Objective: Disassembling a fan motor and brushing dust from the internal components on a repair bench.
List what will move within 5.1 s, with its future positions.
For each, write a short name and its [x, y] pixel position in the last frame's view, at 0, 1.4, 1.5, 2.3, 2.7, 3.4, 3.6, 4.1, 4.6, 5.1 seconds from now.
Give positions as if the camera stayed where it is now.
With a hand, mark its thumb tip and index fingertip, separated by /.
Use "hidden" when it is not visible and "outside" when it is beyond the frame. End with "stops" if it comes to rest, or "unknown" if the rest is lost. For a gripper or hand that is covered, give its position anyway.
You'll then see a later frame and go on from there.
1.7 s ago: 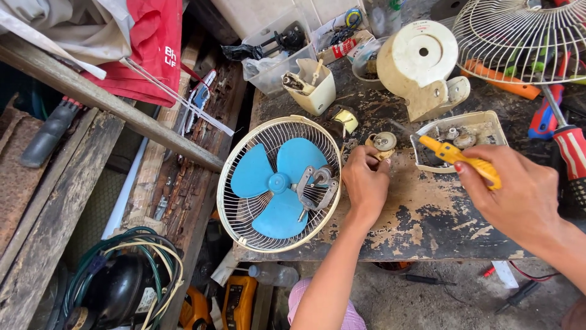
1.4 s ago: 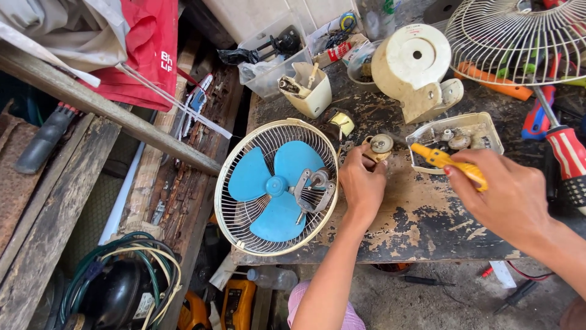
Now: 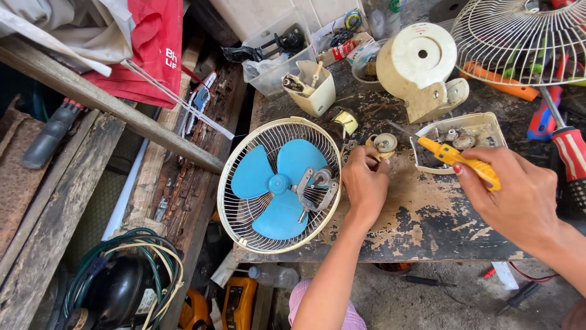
yellow-handled screwdriver: [449, 154] [446, 160] [443, 166] [442, 164] [441, 161] [445, 160] [442, 165] [441, 165] [439, 166] [444, 160]
left hand: [383, 166]/[378, 155] [385, 166]/[378, 157] [388, 165]/[373, 146] [385, 165]/[379, 155] [385, 166]/[378, 154] [386, 165]/[366, 141] [385, 165]/[377, 149] [388, 165]/[377, 146] [385, 166]/[378, 154] [382, 168]/[384, 161]
right hand: [461, 165]/[469, 152] [454, 171]/[462, 157] [453, 175]/[458, 163] [451, 173]/[457, 160] [449, 172]/[457, 158] [454, 169]/[462, 155] [451, 174]/[456, 162] [450, 175]/[459, 162] [449, 173]/[456, 162] [451, 170]/[460, 156]

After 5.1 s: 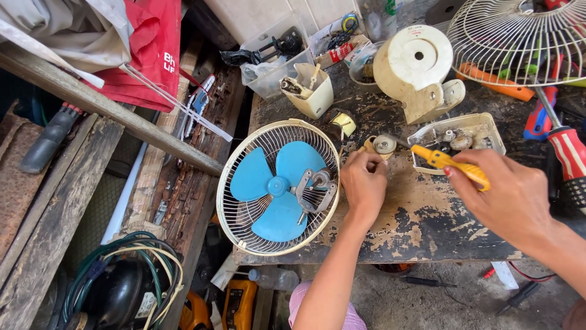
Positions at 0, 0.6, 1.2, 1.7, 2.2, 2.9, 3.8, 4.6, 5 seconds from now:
left hand: [381, 169]/[382, 161] [384, 167]/[373, 151] [384, 165]/[371, 145] [384, 165]/[378, 157] [385, 166]/[376, 157] [386, 168]/[380, 163] [379, 155]/[379, 151] [374, 150]/[367, 144] [374, 150]/[365, 146]
right hand: [449, 170]/[458, 156] [450, 170]/[461, 156] [447, 174]/[455, 162] [449, 171]/[457, 159] [452, 170]/[463, 158] [448, 173]/[458, 162] [463, 167]/[464, 160] [459, 162]/[465, 158] [450, 167]/[455, 155]

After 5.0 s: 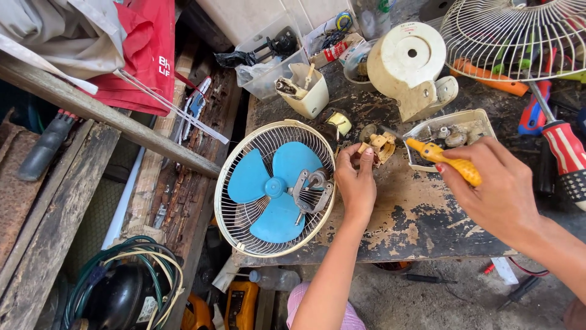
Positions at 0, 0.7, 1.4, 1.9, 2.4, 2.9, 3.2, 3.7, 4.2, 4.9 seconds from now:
right hand: [444, 165]/[449, 152] [444, 169]/[447, 162] [445, 166]/[448, 158] [445, 171]/[444, 160] [443, 172]/[446, 165] [442, 170]/[446, 163] [453, 160]/[458, 151] [448, 165]/[450, 155] [451, 162]/[450, 154] [450, 164]/[455, 156]

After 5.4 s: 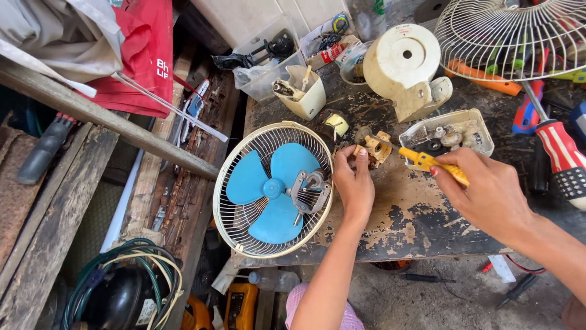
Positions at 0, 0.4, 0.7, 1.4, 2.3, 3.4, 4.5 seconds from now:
yellow-handled screwdriver: [427, 161] [426, 163] [430, 157] [427, 163] [435, 151] [436, 157] [438, 158]
beige motor housing with round metal cap: [375, 147] [376, 146] [376, 147] [377, 146] [381, 147] [379, 137] [377, 134]
right hand: [439, 171]/[442, 162] [438, 172]/[443, 166] [443, 167]/[441, 159] [439, 172]/[444, 167] [445, 162]/[447, 147] [449, 166]/[449, 154] [453, 164]/[456, 155]

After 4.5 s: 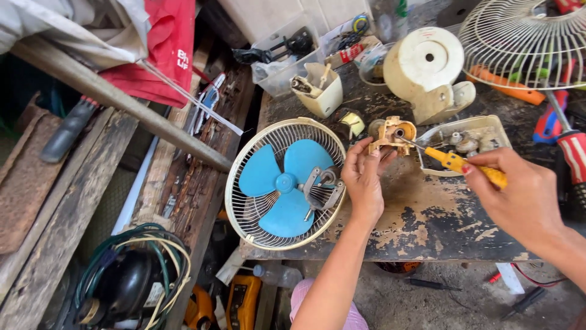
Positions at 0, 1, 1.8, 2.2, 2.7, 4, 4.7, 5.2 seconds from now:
yellow-handled screwdriver: [454, 162] [475, 150] [468, 164] [416, 194] [405, 199] [411, 204] stops
beige motor housing with round metal cap: [394, 135] [294, 172] [316, 191] [317, 186] [314, 183] [317, 182] [321, 184] [311, 175]
left hand: [377, 151]/[373, 140] [301, 201]/[283, 179] [323, 218]/[323, 212] [327, 207]/[320, 202] [322, 200]/[298, 174] [323, 197]/[302, 186] [336, 195]/[303, 179] [330, 180]/[297, 170]
right hand: [469, 169]/[473, 160] [491, 158]/[494, 147] [485, 177]/[492, 157] [426, 206]/[433, 199] [419, 218]/[426, 205] [425, 229]/[424, 203] stops

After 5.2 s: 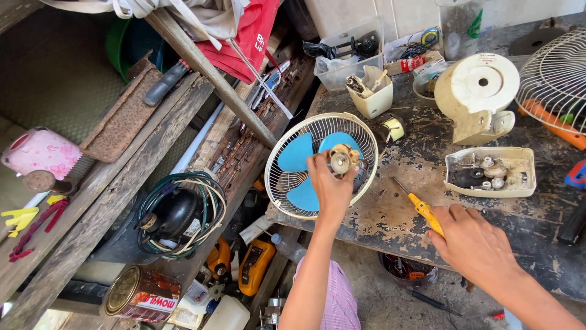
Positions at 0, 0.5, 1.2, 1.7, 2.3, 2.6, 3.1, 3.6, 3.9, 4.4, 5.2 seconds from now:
beige motor housing with round metal cap: [342, 160] [337, 130] [333, 159] [331, 151] [317, 166] [338, 174] [344, 122] [325, 137] [320, 150] [310, 169] [323, 186]
left hand: [356, 169]/[331, 154] [349, 137]/[327, 129] [347, 171]/[331, 149] [347, 158]/[322, 141] [334, 176]/[318, 162] [352, 182]/[328, 165] [355, 136]/[335, 130] [337, 145]/[330, 137] [323, 151]/[321, 145] [307, 167]/[304, 161] [326, 190]/[321, 178]

